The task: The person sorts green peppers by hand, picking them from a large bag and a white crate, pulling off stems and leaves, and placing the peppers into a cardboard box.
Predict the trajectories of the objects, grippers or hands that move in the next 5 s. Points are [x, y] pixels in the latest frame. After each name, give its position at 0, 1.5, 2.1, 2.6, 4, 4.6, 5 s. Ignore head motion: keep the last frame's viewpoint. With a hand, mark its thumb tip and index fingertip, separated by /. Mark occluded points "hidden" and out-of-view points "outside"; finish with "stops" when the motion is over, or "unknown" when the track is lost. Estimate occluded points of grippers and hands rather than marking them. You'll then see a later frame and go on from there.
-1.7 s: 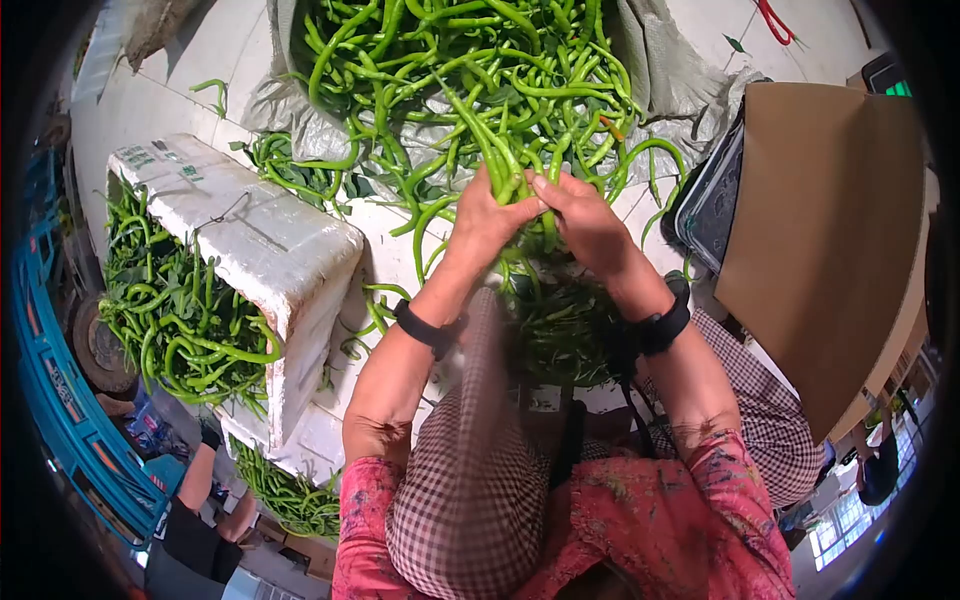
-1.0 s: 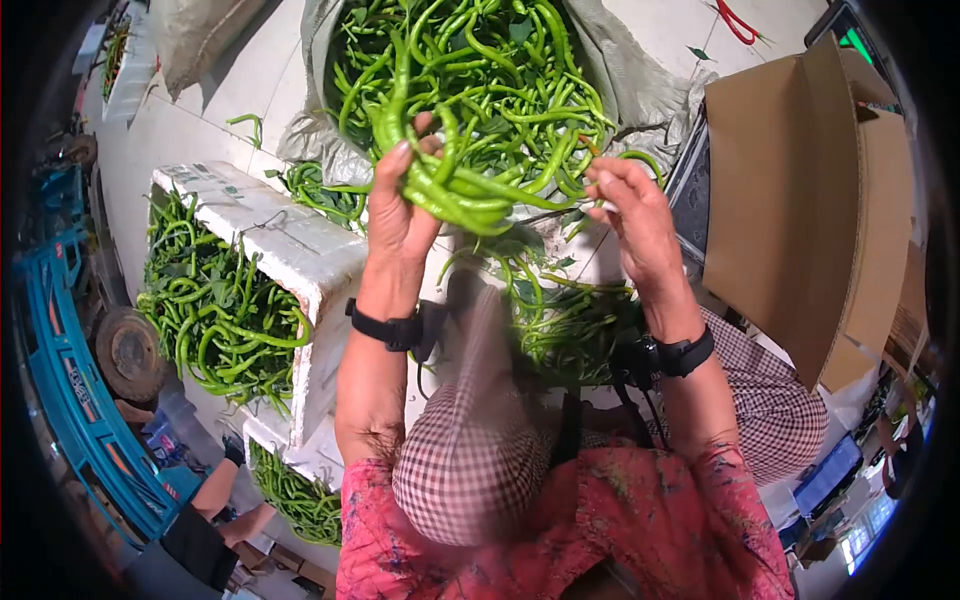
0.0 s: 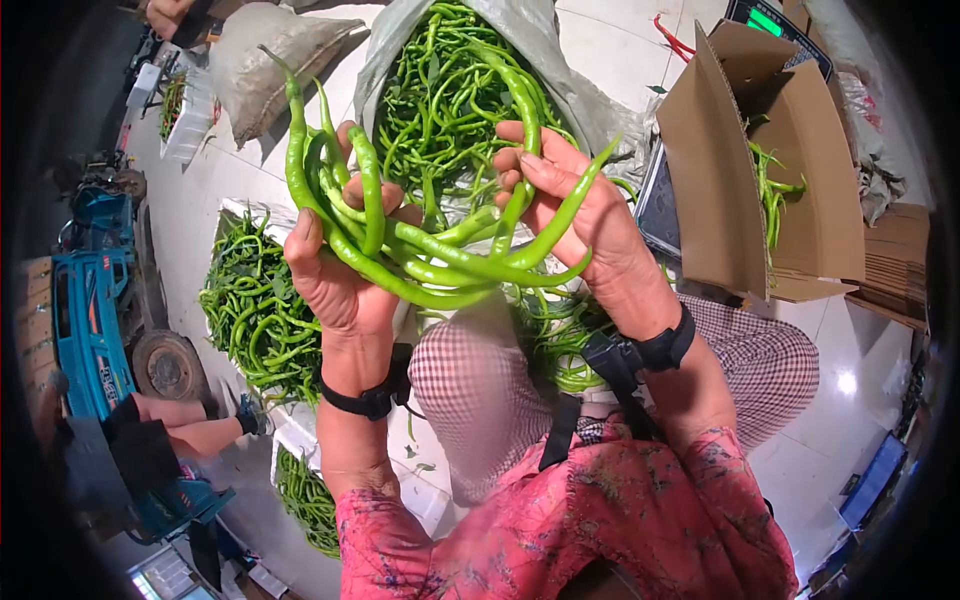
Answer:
bunch of green peppers: [420, 247] [574, 313] [563, 314] [529, 312] [544, 308] [534, 316] [557, 290]
left hand: [302, 210]/[358, 130] [517, 295]/[531, 261] [481, 294]/[522, 253] [456, 310]/[500, 250] [480, 301]/[511, 255] [498, 303]/[522, 255] [566, 309]/[557, 270]
right hand: [534, 158]/[507, 131] [631, 306]/[619, 284] [652, 296]/[644, 273] [716, 282]/[701, 261] [854, 214]/[835, 204] [687, 370]/[692, 332] [577, 326]/[583, 282]

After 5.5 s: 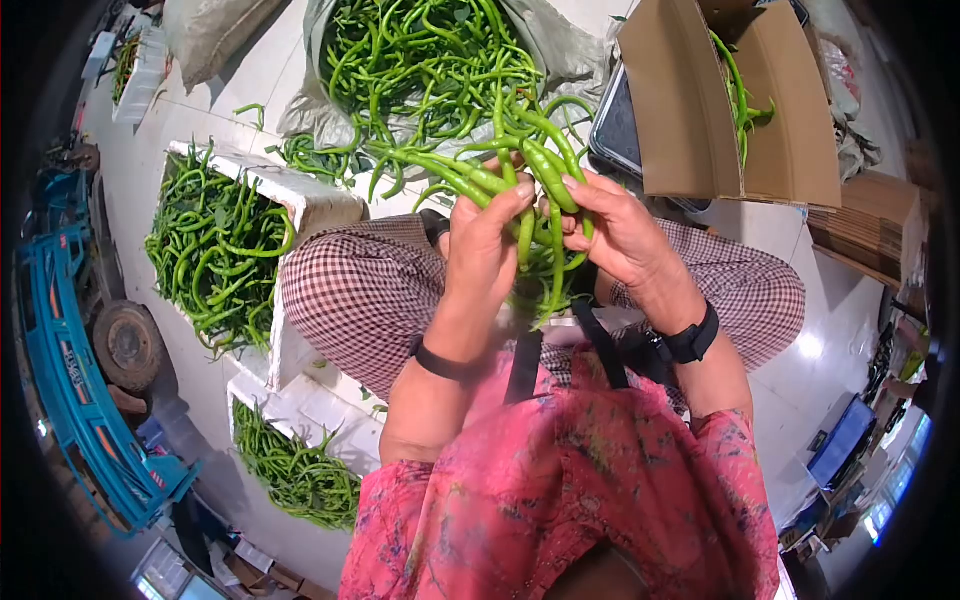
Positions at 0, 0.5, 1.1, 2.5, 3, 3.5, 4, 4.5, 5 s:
bunch of green peppers: [510, 183] [524, 188] [509, 193] [561, 215] [560, 221] [584, 199] [618, 197] [651, 186] [663, 191]
left hand: [529, 189]/[528, 159] [529, 178]/[529, 161] [490, 166]/[511, 147] [519, 177]/[518, 157] [532, 172]/[533, 144] [541, 170]/[572, 166] [414, 171]/[430, 147] [528, 193]/[536, 177] [585, 228]/[593, 211]
right hand: [569, 178]/[543, 178] [569, 184]/[556, 166] [664, 159]/[658, 141] [571, 241]/[556, 209] [572, 255]/[560, 212] [575, 232]/[572, 186] [633, 196]/[603, 163] [694, 194]/[638, 143] [711, 207]/[652, 148]

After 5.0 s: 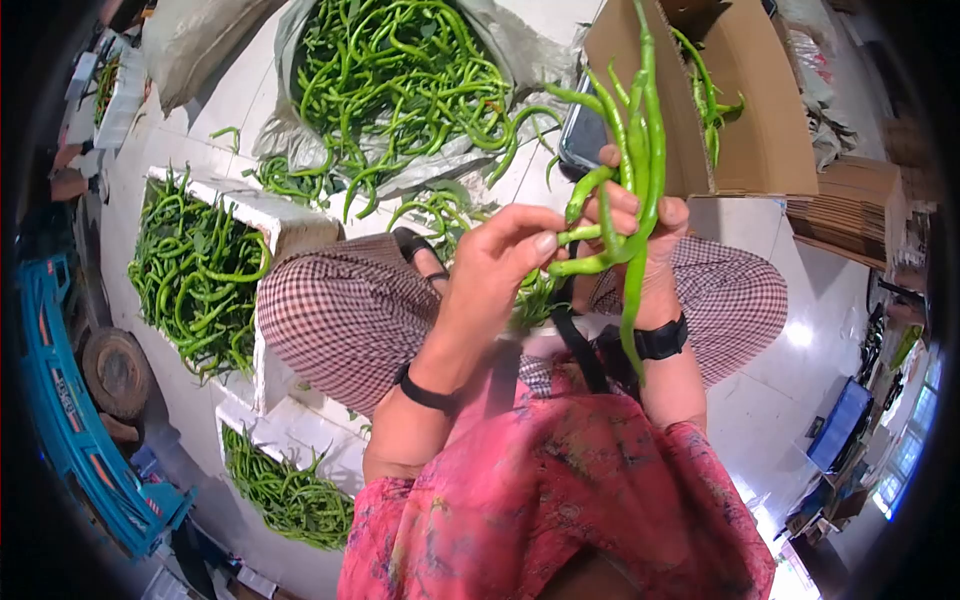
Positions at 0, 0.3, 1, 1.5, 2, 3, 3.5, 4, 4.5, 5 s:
bunch of green peppers: [627, 195] [645, 186] [803, 128] [718, 123] hidden hidden hidden hidden hidden hidden
bunch of green peppers: hidden hidden hidden hidden hidden [388, 180] [379, 183] [402, 177] [436, 155] [422, 145]
small bunch of curved green peppers: hidden hidden hidden hidden [522, 121] [522, 121] [528, 118] [529, 145] [530, 148] [512, 158]
left hand: [548, 238]/[556, 220] [551, 234]/[554, 217] [497, 207]/[500, 189] [285, 243]/[300, 201] [362, 251]/[359, 238] [371, 196]/[369, 188] [361, 198]/[360, 183] [389, 187]/[392, 174] [416, 166]/[420, 147] [431, 155]/[434, 154]
right hand: [677, 207]/[613, 152] [686, 218]/[620, 158] [820, 163]/[790, 101] [749, 157]/[757, 118] [737, 141]/[721, 94] [503, 268]/[501, 267] [524, 135]/[527, 143] [519, 165]/[526, 162] [515, 157]/[511, 160] [502, 177]/[513, 175]

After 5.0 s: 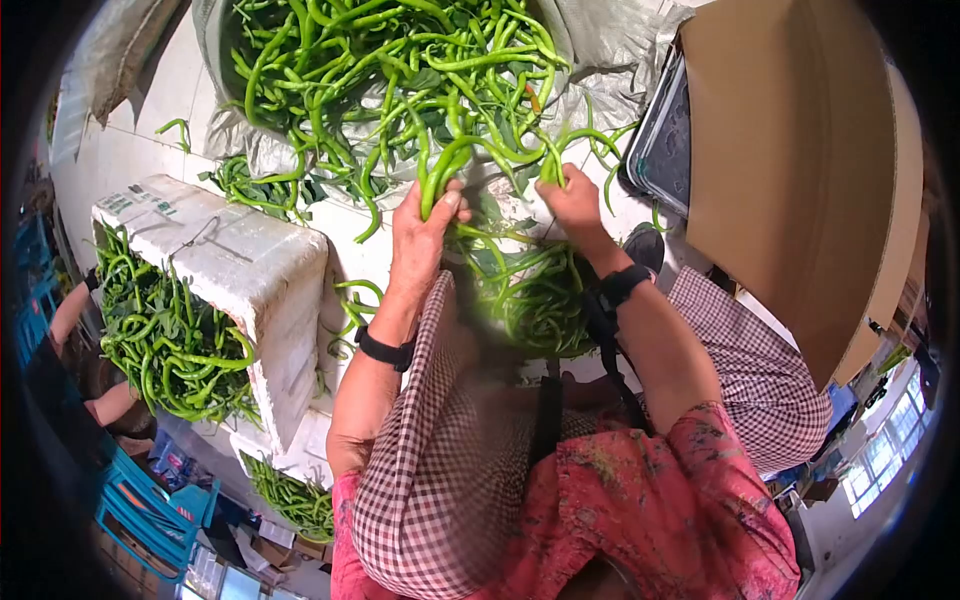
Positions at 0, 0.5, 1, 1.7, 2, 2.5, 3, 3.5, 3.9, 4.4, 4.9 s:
bunch of green peppers: [438, 172] [416, 160] [380, 165] [166, 580] outside [595, 479] [569, 452] [565, 428] [593, 446] [613, 431] [608, 407]
small bunch of curved green peppers: [555, 157] [589, 146] [589, 116] [718, 251] [732, 411] hidden hidden hidden hidden hidden hidden
left hand: [454, 194]/[457, 184] [437, 171]/[437, 163] [400, 181]/[404, 167] [184, 599]/[150, 562] outside [640, 520]/[629, 452] [597, 456]/[587, 395] [580, 432]/[569, 373] [614, 442]/[609, 394] [618, 439]/[632, 390] [634, 445]/[639, 402]
right hand: [542, 187]/[555, 181] [565, 159]/[570, 156] [573, 135]/[575, 121] [798, 298]/[703, 213] [752, 481]/[688, 460] [642, 455]/[669, 430] [681, 481]/[630, 432] [745, 377]/[701, 364] [645, 475]/[637, 423] [632, 453]/[619, 393] [676, 372]/[643, 364]

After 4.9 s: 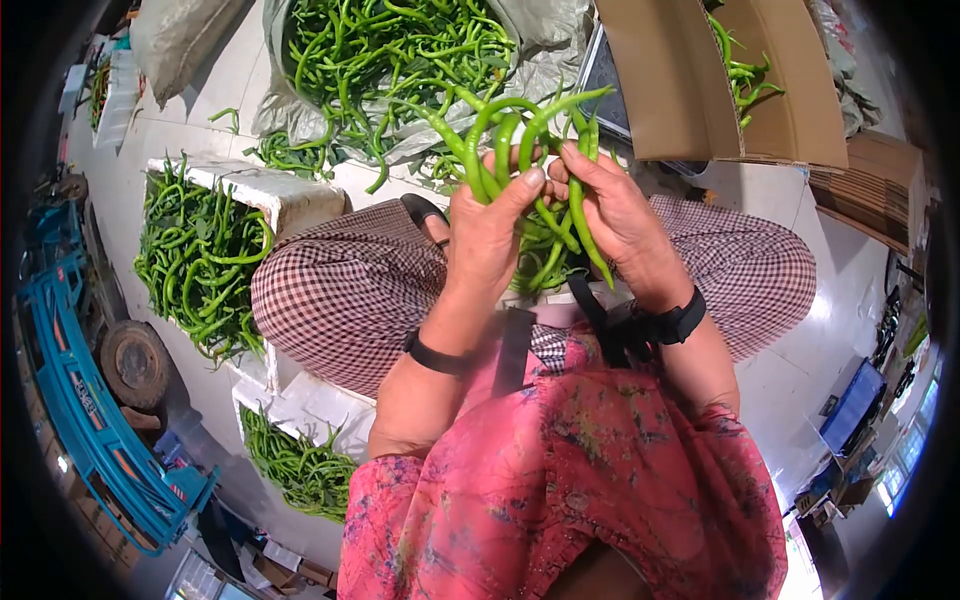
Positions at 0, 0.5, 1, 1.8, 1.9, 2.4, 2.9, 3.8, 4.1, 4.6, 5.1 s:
bunch of green peppers: [518, 168] [501, 156] [565, 174] [569, 169] [560, 164] [533, 162] [592, 144] [634, 159] [637, 165] [627, 178] [586, 201]
left hand: [535, 174]/[532, 146] [511, 169]/[501, 142] [567, 216]/[568, 190] [569, 218]/[568, 189] [563, 204]/[560, 177] [523, 180]/[515, 155] [567, 218]/[576, 162] [480, 171]/[518, 162] [556, 240]/[559, 217] [540, 225]/[534, 180] [522, 184]/[522, 151]
right hand: [574, 148]/[550, 153] [597, 143]/[562, 126] [601, 137]/[557, 117] [608, 147]/[572, 117] [612, 139]/[576, 118] [578, 155]/[569, 144] [574, 132]/[566, 113] [663, 154]/[607, 100] [674, 156]/[601, 98] [660, 167]/[583, 111] [591, 197]/[548, 154]

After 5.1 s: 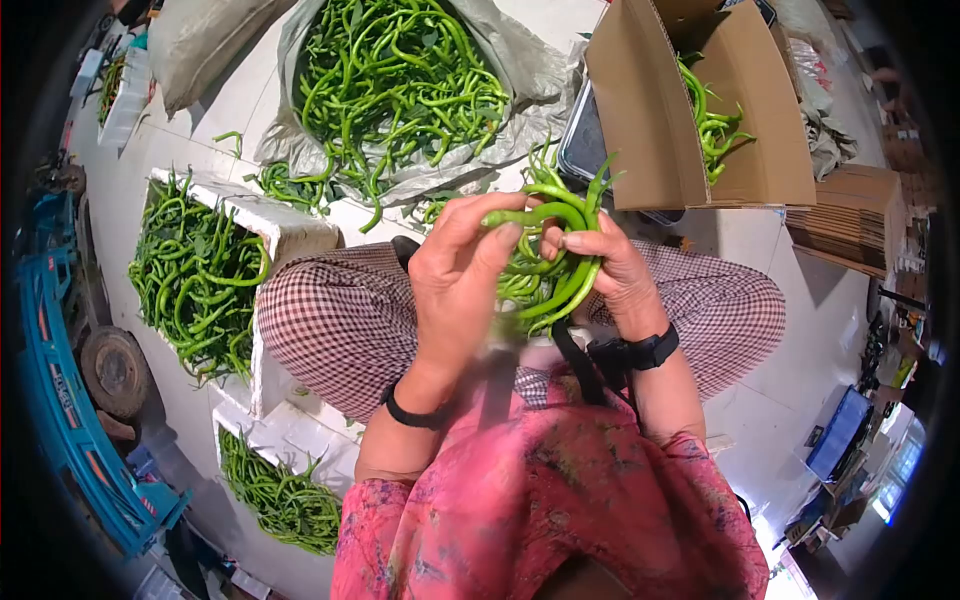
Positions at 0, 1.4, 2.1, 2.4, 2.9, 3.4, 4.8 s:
bunch of green peppers: [567, 247] [763, 70] hidden hidden hidden hidden hidden
handful of green peppers: hidden hidden [416, 135] [416, 135] [416, 135] [427, 120] [429, 158]
left hand: [512, 231]/[513, 202] [256, 192]/[266, 162] [374, 236]/[362, 222] [382, 239]/[378, 228] [394, 138]/[377, 111] [429, 100]/[404, 105] [409, 155]/[401, 146]
right hand: [571, 244]/[535, 205] [761, 51]/[754, 41] [492, 244]/[478, 224] [466, 182]/[470, 173] [486, 94]/[487, 76] [457, 83]/[462, 91] [515, 118]/[516, 122]

